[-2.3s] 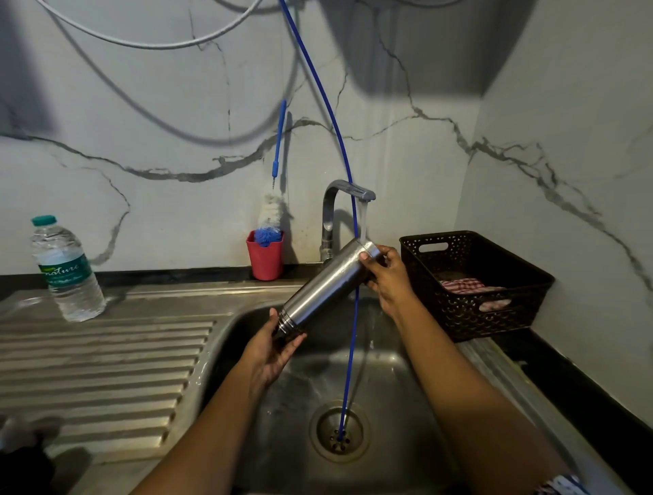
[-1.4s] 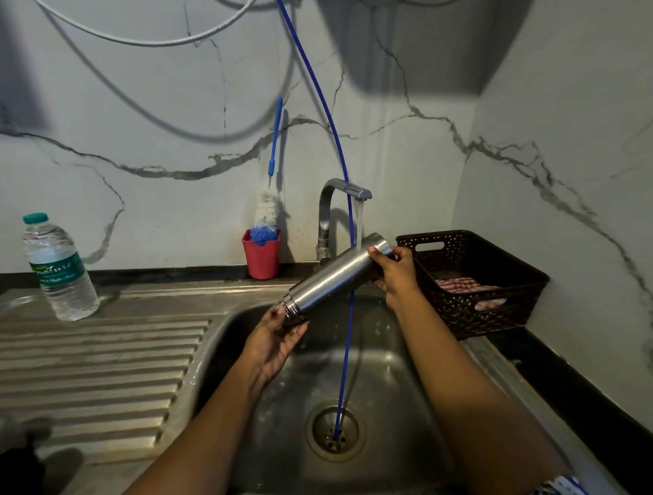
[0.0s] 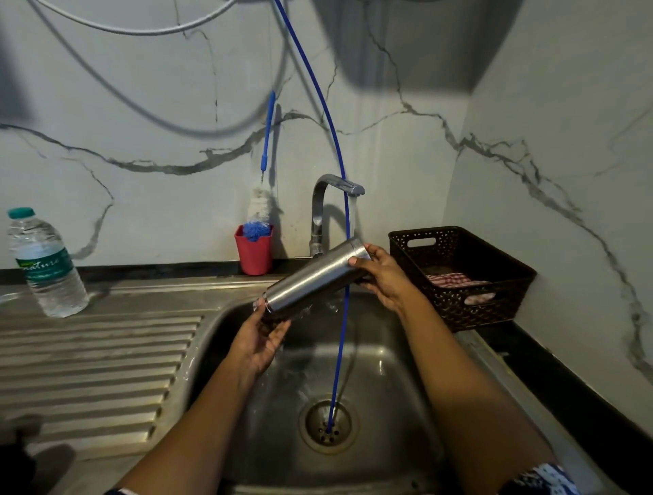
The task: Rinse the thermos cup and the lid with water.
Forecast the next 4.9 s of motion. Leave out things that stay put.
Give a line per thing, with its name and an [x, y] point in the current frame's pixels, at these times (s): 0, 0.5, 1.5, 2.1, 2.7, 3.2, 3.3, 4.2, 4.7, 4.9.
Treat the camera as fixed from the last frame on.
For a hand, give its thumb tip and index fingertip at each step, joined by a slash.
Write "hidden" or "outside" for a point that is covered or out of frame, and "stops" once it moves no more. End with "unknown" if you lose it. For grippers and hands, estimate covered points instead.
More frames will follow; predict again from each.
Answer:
stainless steel thermos bottle: [314, 280] [365, 346] [363, 341] [363, 337] [354, 333] [354, 329] [352, 325] [355, 336] [366, 349] [360, 341]
left hand: [267, 301]/[279, 307] [328, 298]/[332, 303] [357, 319]/[355, 320] [350, 316]/[356, 314] [268, 343]/[256, 315] [232, 348]/[208, 320] [233, 348]/[209, 320] [214, 350]/[211, 321] [214, 352]/[213, 325] [216, 352]/[213, 328]
right hand: [347, 262]/[356, 246] [379, 383]/[375, 372] [353, 362]/[361, 351] [348, 338]/[363, 331] [329, 333]/[358, 302] [333, 329]/[363, 299] [333, 328]/[364, 298] [331, 331]/[361, 300] [351, 379]/[328, 331] [348, 369]/[320, 331]

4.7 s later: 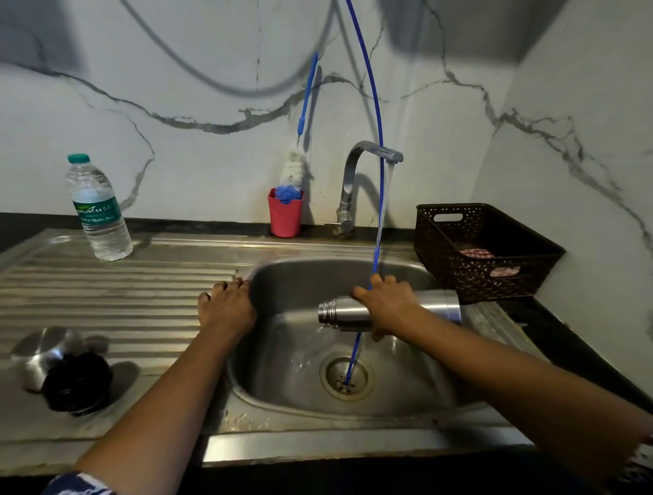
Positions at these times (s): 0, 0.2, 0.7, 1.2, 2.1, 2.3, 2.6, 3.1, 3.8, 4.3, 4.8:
stainless steel thermos bottle: [391, 310] [385, 303] [382, 213] [377, 316] [381, 314] [379, 295] [378, 306] [380, 292] [383, 305] [381, 289] [393, 196]
left hand: [250, 301]/[248, 278] [252, 302]/[248, 280] [252, 297]/[248, 278] [259, 297]/[247, 272] [263, 302]/[244, 272] [264, 302]/[244, 271] [264, 301]/[245, 271] [265, 302]/[246, 271] [265, 301]/[245, 271] [261, 299]/[246, 273] [259, 300]/[245, 273]
right hand: [374, 335]/[355, 291] [372, 327]/[347, 291] [350, 247]/[329, 221] [358, 315]/[379, 282] [359, 306]/[384, 280] [361, 293]/[388, 269] [357, 299]/[384, 271] [360, 291]/[387, 267] [362, 299]/[383, 269] [357, 309]/[343, 277] [364, 235]/[342, 205]

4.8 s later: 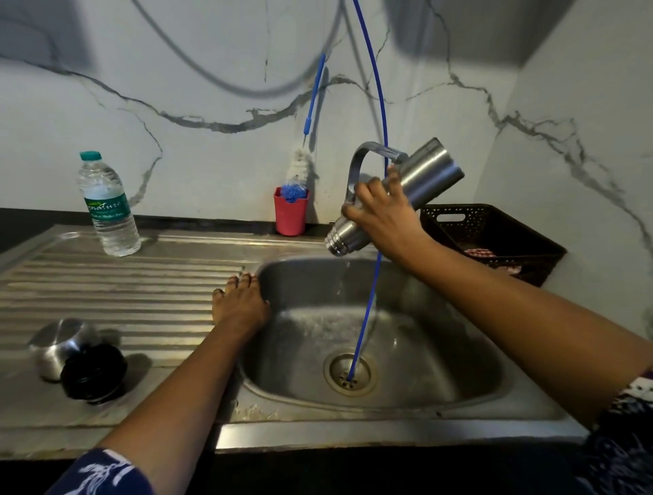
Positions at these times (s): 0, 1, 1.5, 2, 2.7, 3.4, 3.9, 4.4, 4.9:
stainless steel thermos bottle: [398, 196] [384, 263] [376, 240] [383, 253] [349, 232] [270, 178] [19, 206] [20, 240] [19, 241]
left hand: [266, 296]/[251, 270] [334, 278]/[326, 267] [329, 269]/[332, 269] [371, 295]/[363, 274] [359, 285]/[338, 251] [287, 230]/[277, 200] [65, 262]/[48, 225] [57, 291]/[45, 253] [45, 302]/[27, 263]
right hand: [370, 233]/[348, 204] [370, 274]/[352, 246] [397, 239]/[442, 213] [373, 219]/[397, 192] [332, 204]/[360, 169] [239, 122]/[277, 95] outside/[21, 110] outside/[23, 152] outside/[61, 164]

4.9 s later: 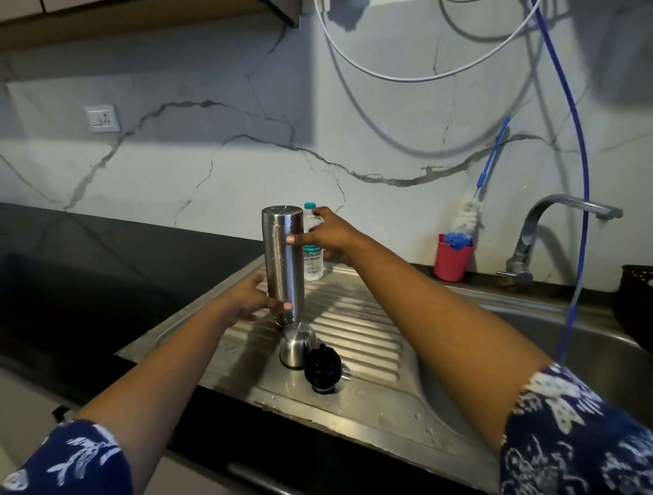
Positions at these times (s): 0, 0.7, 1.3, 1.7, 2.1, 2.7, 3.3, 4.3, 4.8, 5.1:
small steel thermos cup: [297, 345] [310, 310] [541, 316] [561, 321] [562, 327] [562, 327] [564, 330] [569, 330] [562, 322] [566, 329]
left hand: [288, 308]/[274, 278] [291, 294]/[294, 297] [546, 318]/[542, 309] [543, 322]/[546, 313] [556, 327]/[556, 317] [550, 328]/[556, 319] [564, 338]/[551, 313] [552, 323]/[558, 329] [551, 325]/[546, 325] [555, 335]/[549, 324]
right hand: [286, 241]/[311, 213] [301, 285]/[312, 299] [543, 326]/[553, 306] [566, 341]/[575, 319] [566, 343]/[579, 317] [574, 340]/[573, 317] [568, 342]/[568, 316] [563, 339]/[574, 316] [573, 331]/[571, 317] [574, 333]/[578, 324]

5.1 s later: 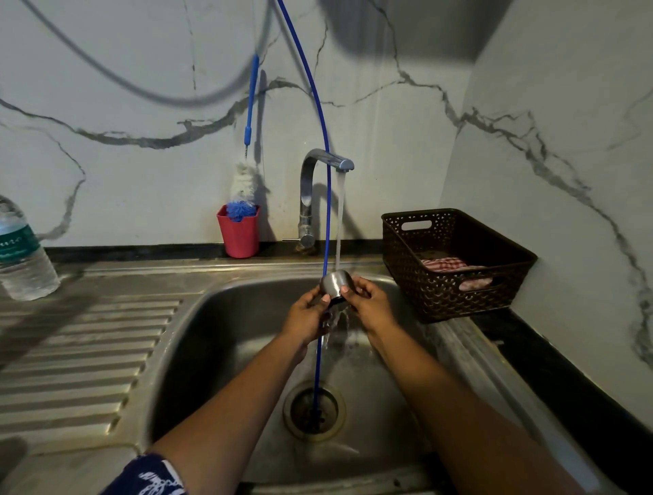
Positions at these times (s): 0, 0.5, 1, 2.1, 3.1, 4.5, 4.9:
left hand: [328, 296]/[326, 285] [325, 290]/[321, 289] [328, 290]/[328, 278] [335, 308]/[325, 279] [313, 279]/[325, 297] [325, 288]/[324, 268] [329, 294]/[321, 271]
right hand: [341, 290]/[349, 278] [347, 302]/[338, 272] [346, 287]/[349, 267] [335, 309]/[347, 278] [327, 293]/[341, 274] [346, 280]/[352, 269] [338, 298]/[348, 273]

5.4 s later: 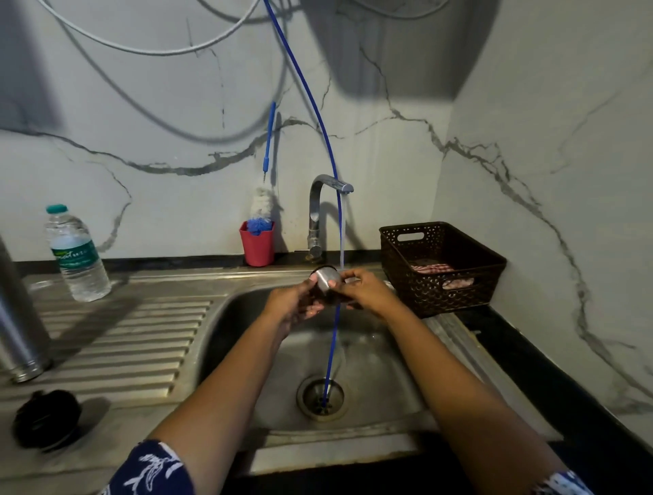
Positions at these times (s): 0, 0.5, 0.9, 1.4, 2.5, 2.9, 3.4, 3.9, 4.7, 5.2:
small steel thermos cup: [326, 282] [306, 274] [276, 306] [115, 268] outside outside outside hidden hidden hidden
black thermos lid: [47, 418] [47, 418] [47, 418] [47, 418] [60, 399] [164, 338] [332, 291] [338, 292] [344, 293] [347, 291]
left hand: [316, 278]/[318, 290] [292, 275]/[294, 261] [268, 311]/[264, 294] [150, 297]/[132, 238] outside [73, 340]/[44, 309] [321, 297]/[323, 289] [332, 300]/[329, 293] [333, 300]/[333, 285] [337, 300]/[339, 281]
right hand: [328, 284]/[336, 277] [294, 260]/[308, 257] [252, 284]/[273, 281] [125, 257]/[137, 258] [32, 435]/[48, 373] [148, 368]/[156, 317] [329, 303]/[329, 280] [344, 298]/[344, 286] [347, 291]/[350, 284] [350, 288]/[348, 285]

